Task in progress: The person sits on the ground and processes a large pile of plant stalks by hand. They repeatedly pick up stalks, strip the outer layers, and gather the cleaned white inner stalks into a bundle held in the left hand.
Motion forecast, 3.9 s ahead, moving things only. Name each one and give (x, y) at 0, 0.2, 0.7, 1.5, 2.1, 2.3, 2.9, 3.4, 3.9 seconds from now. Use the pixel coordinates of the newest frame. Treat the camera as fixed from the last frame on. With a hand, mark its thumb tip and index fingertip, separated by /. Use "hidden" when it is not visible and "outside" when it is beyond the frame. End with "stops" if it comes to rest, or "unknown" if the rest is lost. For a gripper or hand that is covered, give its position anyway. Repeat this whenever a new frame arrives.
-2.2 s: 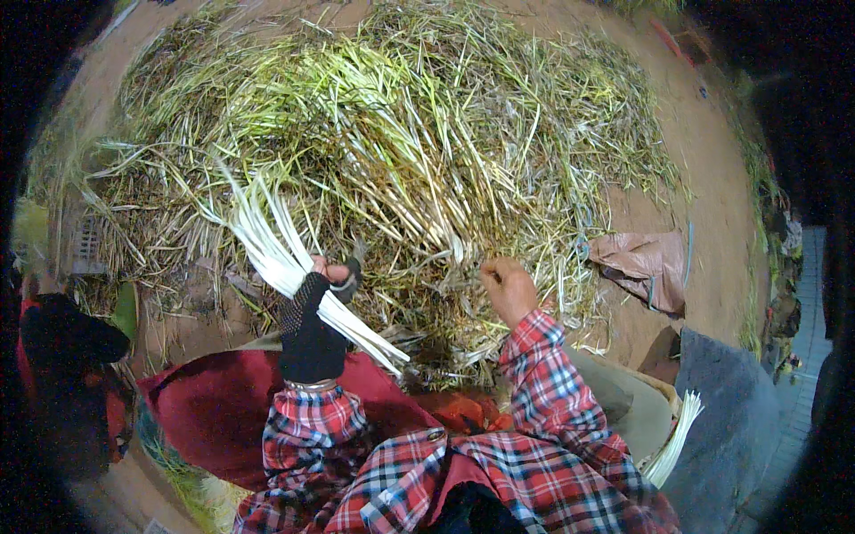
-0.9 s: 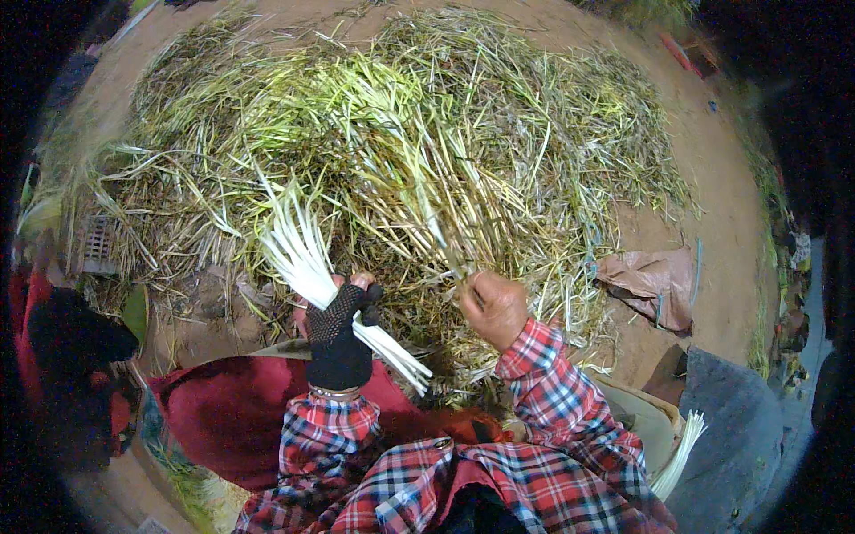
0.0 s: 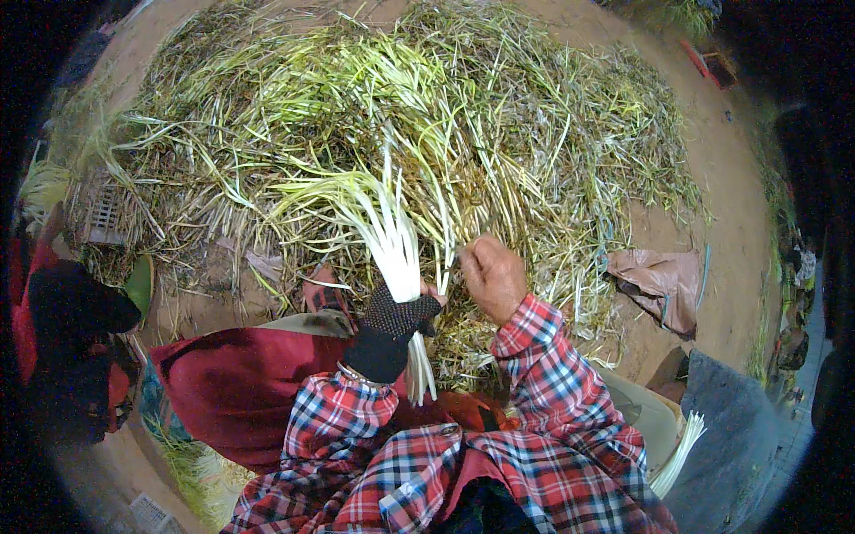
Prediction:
bundle of peeled white stalks: (402, 278) (401, 282) (400, 280) (408, 283) (409, 281) (406, 284) (397, 276) (390, 274) (339, 265)
single leafy green stalk: (445, 230) (447, 230) (450, 226) (431, 219) (434, 218) (429, 216) (417, 217) (407, 215) (376, 264)
left hand: (439, 298)/(427, 288) (436, 300)/(425, 288) (432, 293)/(424, 278) (441, 298)/(432, 279) (439, 297)/(428, 279) (440, 292)/(430, 266) (427, 293)/(423, 284) (414, 292)/(420, 280) (360, 258)/(357, 251)
right hand: (463, 252)/(469, 256) (527, 213)/(528, 216) (502, 252)/(502, 225) (441, 284)/(447, 273) (511, 228)/(515, 229) (429, 284)/(441, 281) (478, 270)/(485, 270) (439, 291)/(435, 274) (558, 283)/(555, 275)

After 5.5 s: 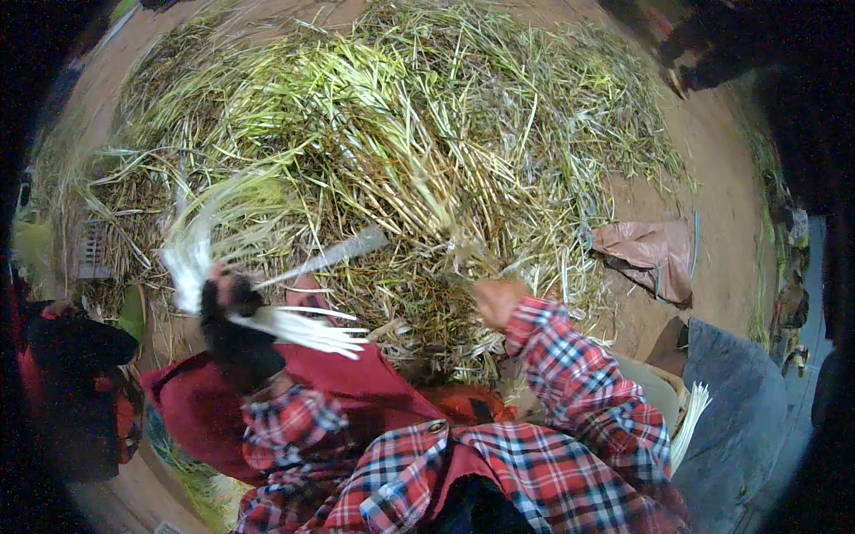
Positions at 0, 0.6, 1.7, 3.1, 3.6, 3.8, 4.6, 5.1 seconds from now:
bundle of peeled white stalks: (207, 291) (318, 269) (366, 254) (313, 251) (337, 255) (315, 258) (298, 262) (355, 267)
single leafy green stalk: hidden (499, 175) (379, 234) (346, 243) (358, 236) (346, 248) (345, 250) (367, 247)
left hand: (220, 267)/(236, 250) (339, 267)/(334, 245) (404, 253)/(389, 246) (340, 242)/(328, 230) (367, 250)/(355, 233) (343, 247)/(331, 236) (322, 249)/(311, 244) (374, 260)/(374, 250)
right hand: (481, 302)/(476, 296) (517, 221)/(513, 216) (450, 285)/(443, 275) (571, 244)/(571, 229) (441, 245)/(438, 247) (504, 227)/(505, 223) (450, 269)/(447, 263) (414, 298)/(419, 288)

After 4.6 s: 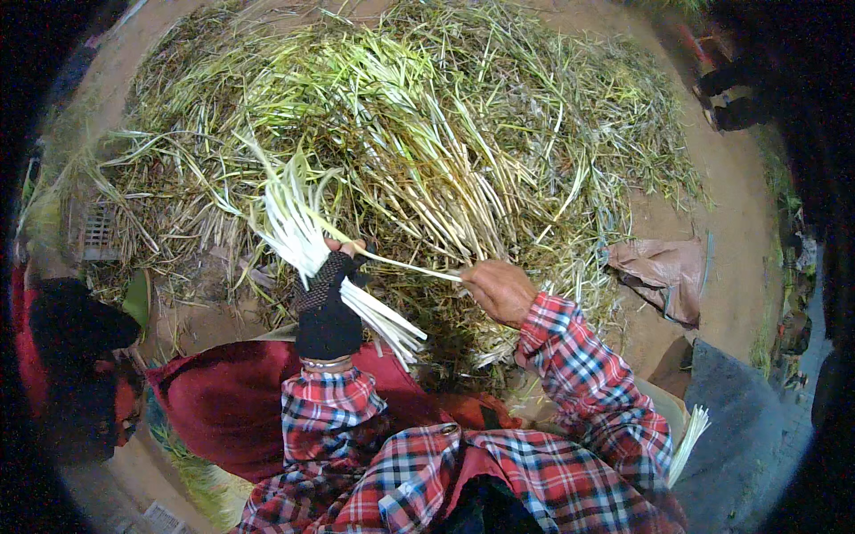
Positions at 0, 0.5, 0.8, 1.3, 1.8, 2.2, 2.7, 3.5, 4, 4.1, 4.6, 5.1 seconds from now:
bundle of peeled white stalks: (317, 264) (375, 272) (369, 270) (412, 286) (414, 293) (417, 288) (426, 285) (354, 258) (355, 266) (353, 268) (385, 271) (363, 268)
single leafy green stalk: (363, 252) (386, 251) hidden hidden hidden hidden hidden hidden hidden hidden hidden hidden
single leafy green stalk: hidden hidden hidden hidden hidden hidden hidden (509, 133) (480, 173) (452, 188) (410, 203) (374, 213)
left hand: (343, 253)/(331, 246) (395, 267)/(395, 256) (377, 258)/(387, 245) (438, 295)/(435, 287) (448, 300)/(433, 280) (434, 287)/(431, 284) (449, 305)/(448, 305) (375, 249)/(375, 244) (393, 258)/(378, 254) (397, 256)/(381, 254) (421, 276)/(406, 268) (399, 259)/(385, 260)
right hand: (470, 280)/(467, 273) (433, 307)/(438, 297) (472, 339)/(478, 332) (497, 291)/(497, 275) (488, 255)/(481, 250) (434, 296)/(448, 293) (467, 227)/(474, 227) (534, 178)/(536, 182) (506, 231)/(494, 237) (485, 259)/(477, 262) (441, 268)/(441, 263) (499, 258)/(500, 259)

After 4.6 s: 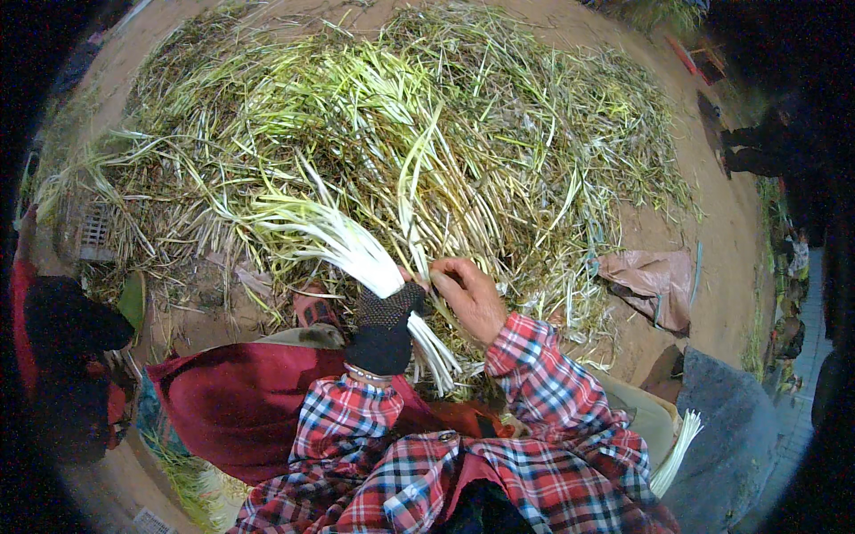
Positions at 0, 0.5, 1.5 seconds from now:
bundle of peeled white stalks: (382, 279) (362, 275) (391, 282)
single leafy green stalk: (407, 214) (373, 222) (439, 235)
left hand: (418, 284)/(402, 276) (397, 267)/(383, 268) (426, 292)/(413, 287)
right hand: (437, 277)/(437, 272) (492, 268)/(493, 269) (570, 176)/(564, 171)

